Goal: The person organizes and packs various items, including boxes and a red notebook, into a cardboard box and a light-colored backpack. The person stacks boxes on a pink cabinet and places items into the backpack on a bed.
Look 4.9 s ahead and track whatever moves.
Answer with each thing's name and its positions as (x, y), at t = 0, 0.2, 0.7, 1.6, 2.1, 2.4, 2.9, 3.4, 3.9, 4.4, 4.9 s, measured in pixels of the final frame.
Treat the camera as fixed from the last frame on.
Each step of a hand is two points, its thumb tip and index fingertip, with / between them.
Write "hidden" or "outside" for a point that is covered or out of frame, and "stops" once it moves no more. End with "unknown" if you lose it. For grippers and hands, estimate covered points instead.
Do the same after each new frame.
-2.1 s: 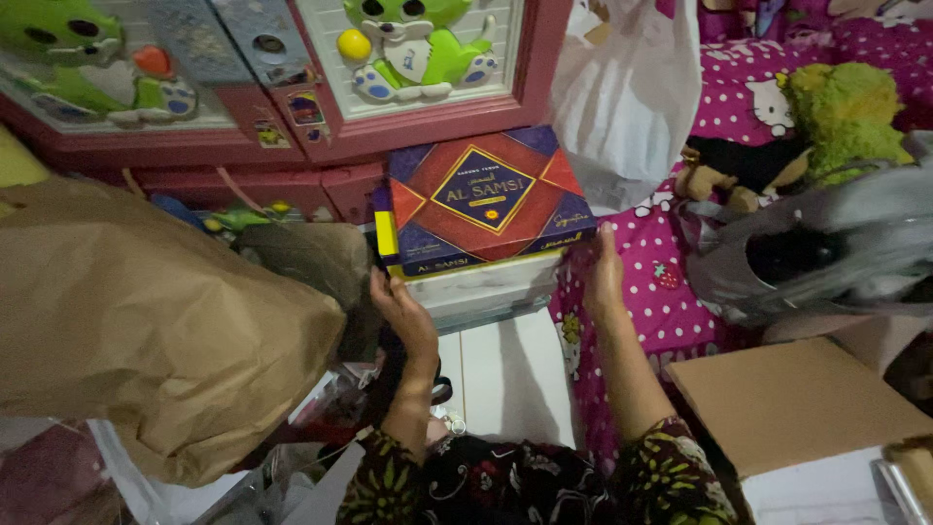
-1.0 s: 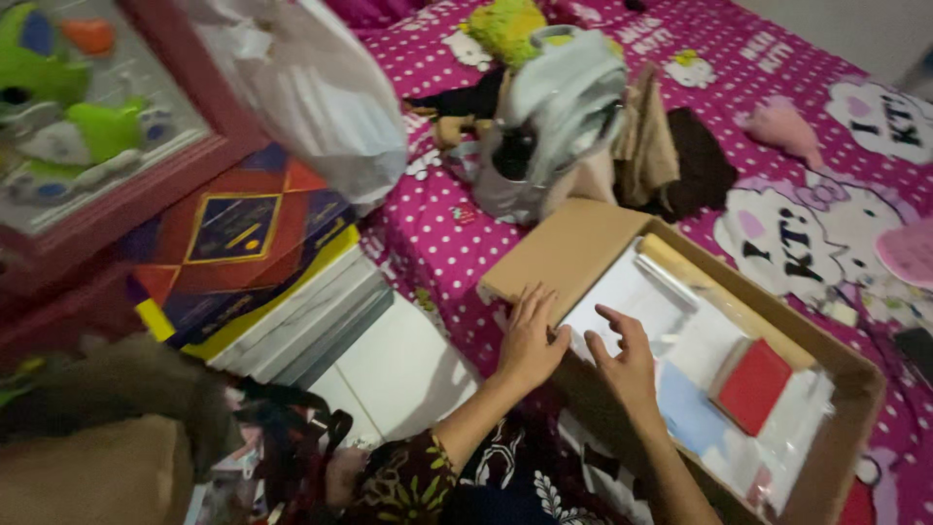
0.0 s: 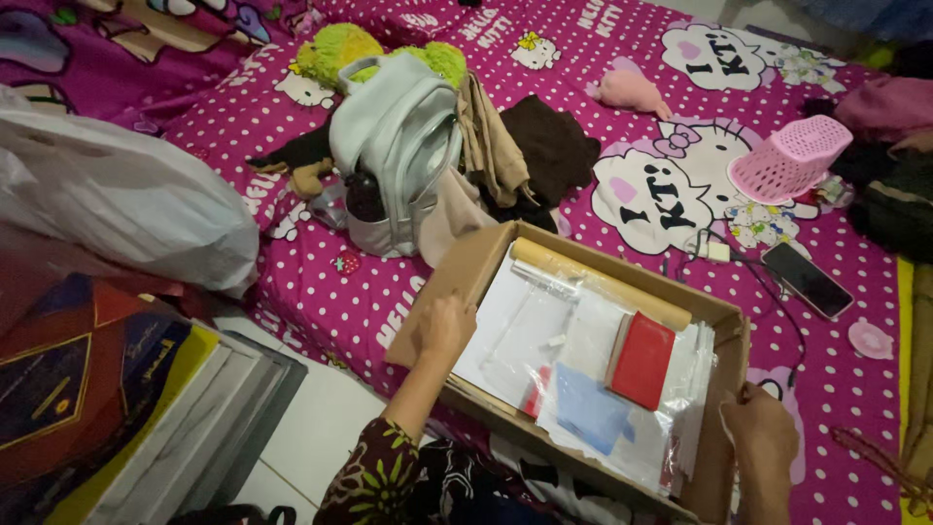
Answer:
open cardboard box: (590, 365) (580, 360) (553, 364) (618, 430) (625, 406) (635, 399) (669, 405) (734, 453) (729, 497) (639, 505) (695, 382)
left hand: (474, 305)/(460, 303) (477, 307)/(463, 298) (479, 305)/(467, 294) (472, 301)/(460, 291) (467, 310)/(450, 305) (469, 307)/(457, 301) (487, 315)/(477, 310) (549, 335)/(539, 332) (556, 342)/(538, 321) (500, 318)/(493, 310) (425, 271)/(413, 254)
right hand: (730, 405)/(741, 394) (726, 409)/(744, 413) (731, 390)/(747, 403) (722, 390)/(729, 396) (712, 421)/(731, 421) (716, 415)/(730, 416) (739, 435)/(750, 431) (829, 495)/(838, 493) (840, 470)/(867, 468) (614, 329)/(615, 316) (475, 260)/(477, 251)

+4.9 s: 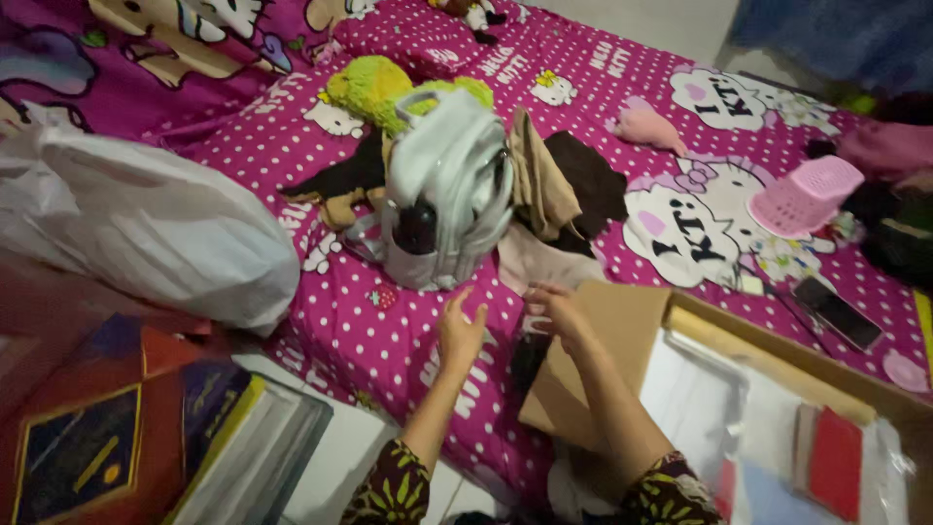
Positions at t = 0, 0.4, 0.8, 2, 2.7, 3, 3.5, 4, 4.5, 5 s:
light grey backpack: (445, 190) (445, 190) (439, 186) (451, 252) (466, 304) (467, 318) (462, 312) (461, 313) (460, 317) (462, 322)
left hand: (483, 306)/(469, 288) (468, 248)/(433, 226) (459, 223)/(422, 199) (433, 272)/(421, 257) (505, 320)/(483, 297) (532, 316)/(508, 292) (546, 311)/(529, 296) (550, 326)/(537, 317) (544, 347)/(540, 335) (542, 346)/(538, 340)
right hand: (533, 294)/(529, 285) (499, 234)/(500, 244) (487, 229)/(484, 235) (487, 327)/(484, 323) (475, 382)/(471, 381) (548, 322)/(544, 329) (560, 279)/(550, 266) (555, 276)/(547, 272) (557, 288)/(554, 293) (557, 295)/(559, 302)

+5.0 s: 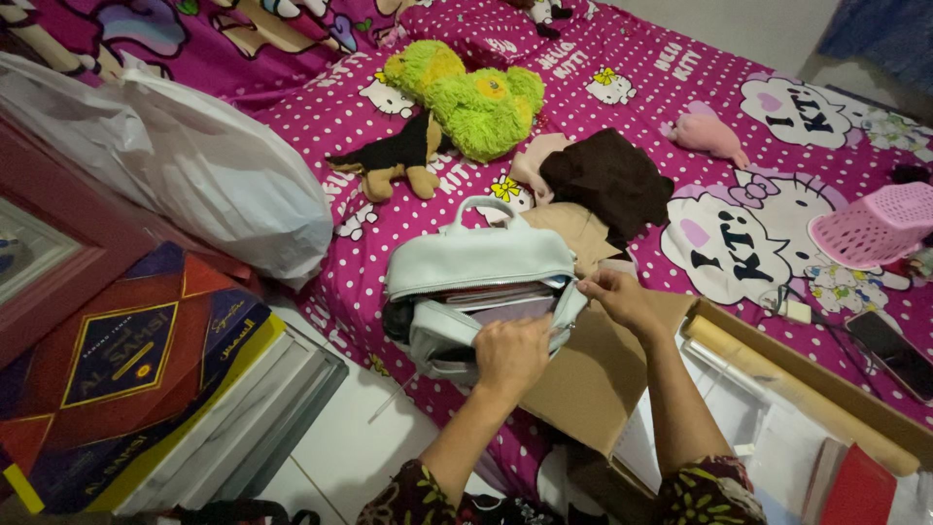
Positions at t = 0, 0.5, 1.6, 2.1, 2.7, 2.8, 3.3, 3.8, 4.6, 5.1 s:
left hand: (554, 326)/(551, 321) (555, 340)/(556, 337) (418, 308)/(407, 294) (421, 329)/(398, 296) (422, 329)/(399, 296) (420, 328)/(398, 295) (416, 334)/(396, 294) (406, 313)/(379, 291) (430, 310)/(421, 306) (411, 326)/(411, 331)
right hand: (581, 285)/(583, 293) (579, 286)/(582, 286) (562, 266)/(562, 259) (474, 329)/(482, 318) (484, 330)/(488, 322) (483, 330)/(488, 321) (479, 333)/(468, 301) (488, 358)/(466, 341) (495, 353)/(468, 338) (479, 357)/(466, 334)

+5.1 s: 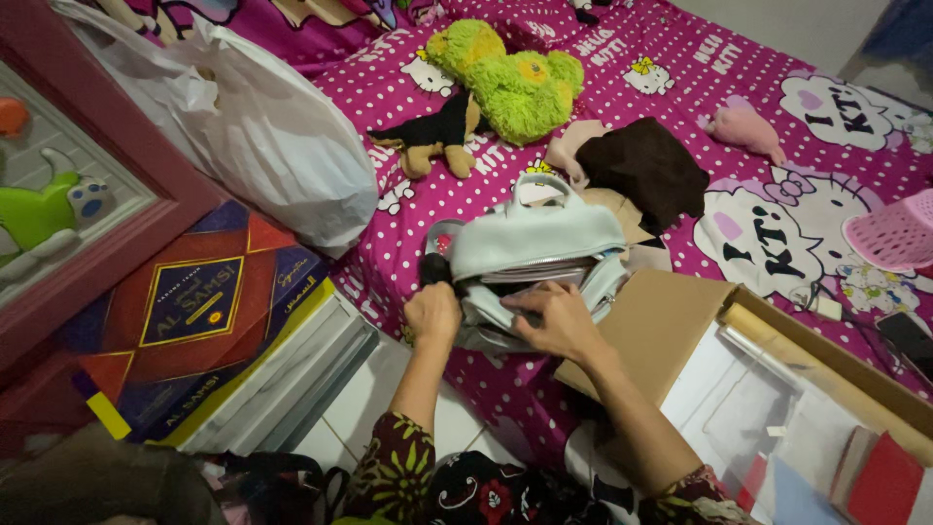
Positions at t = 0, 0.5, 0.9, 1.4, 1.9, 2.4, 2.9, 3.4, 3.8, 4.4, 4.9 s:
light grey backpack: (532, 271) (530, 269) (530, 269) (527, 270) (528, 260) (529, 260) (524, 268) (546, 258) (551, 265) (539, 271) (534, 271)
left hand: (445, 297)/(444, 302) (493, 285)/(483, 271) (482, 294)/(490, 270) (622, 296)/(592, 276) (623, 285)/(607, 254) (602, 277)/(612, 259) (600, 290)/(613, 274) (587, 309)/(571, 275) (564, 353)/(554, 319) (558, 377)/(569, 334) (519, 304)/(512, 298)
right hand: (519, 325)/(506, 304) (520, 323)/(506, 305) (534, 289)/(539, 280) (626, 263)/(620, 265) (608, 259)/(596, 264) (588, 266)/(590, 263) (585, 271)/(589, 270) (620, 262)/(619, 261) (565, 280)/(545, 253) (577, 243)/(551, 208) (552, 290)/(552, 280)

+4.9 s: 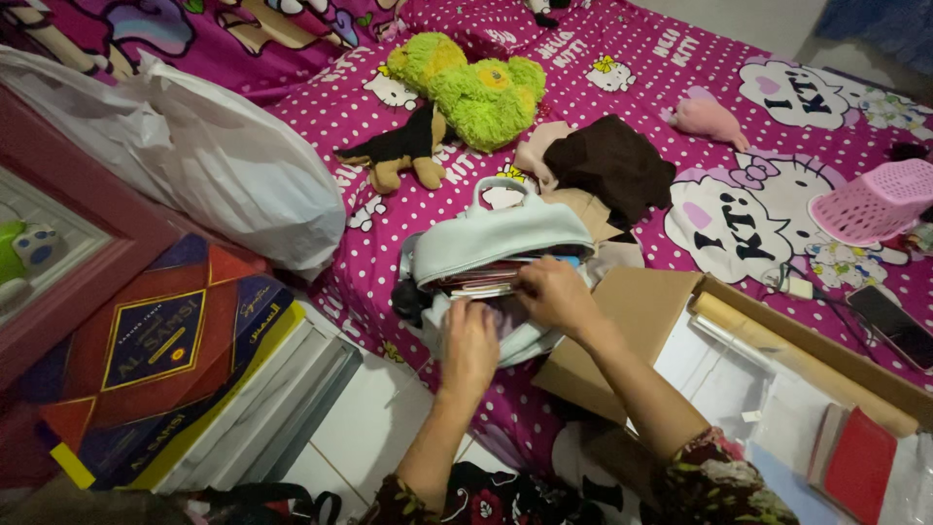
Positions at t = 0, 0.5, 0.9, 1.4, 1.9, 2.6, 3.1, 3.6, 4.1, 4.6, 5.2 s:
light grey backpack: (493, 280) (500, 289) (506, 291) (509, 294) (509, 288) stops
tan-covered notebook: (484, 293) (484, 293) (484, 293) (514, 307) (520, 300) (537, 286) (535, 264) (577, 232) (678, 275) (700, 303) (734, 378)
left hand: (490, 313)/(482, 307) (462, 323)/(453, 322) (466, 323)/(452, 304) (476, 319)/(477, 310) (478, 306)/(473, 300) (477, 281)/(470, 271) (485, 280)/(479, 262) (497, 254)/(494, 229) (603, 282)/(566, 233) (634, 291)/(627, 276) (681, 336)/(719, 329)
right hand: (522, 296)/(520, 285) (537, 315)/(547, 309) (542, 313)/(551, 298) (543, 314)/(551, 302) (547, 310)/(560, 284) (566, 286)/(563, 276) (587, 261)/(583, 247) (632, 254)/(632, 239) (706, 314)/(709, 287) (765, 375)/(770, 351) (806, 410)/(796, 379)

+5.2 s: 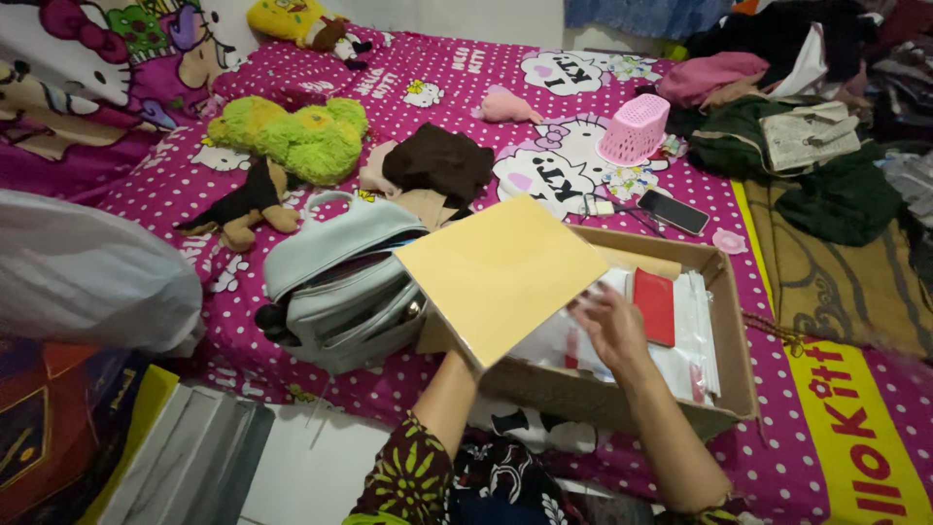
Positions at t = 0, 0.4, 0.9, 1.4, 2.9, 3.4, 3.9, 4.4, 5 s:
tan-covered notebook: (501, 277) (539, 282) (558, 309) (557, 308) (555, 308) (539, 305) stops
left hand: (486, 269)/(517, 255) (468, 261)/(507, 250) (510, 312)/(506, 290) (510, 319)/(499, 291) (544, 345)/(530, 313) (466, 283)/(462, 282) (361, 275)/(343, 268) (390, 335)/(367, 325) (357, 306)/(348, 301)
right hand: (596, 291)/(594, 275) (603, 292)/(596, 272) (609, 303)/(606, 287) (600, 305)/(601, 284) (599, 311)/(604, 298) (530, 287)/(536, 266) (396, 275)/(389, 249) (394, 312)/(388, 297) (382, 296)/(376, 278)

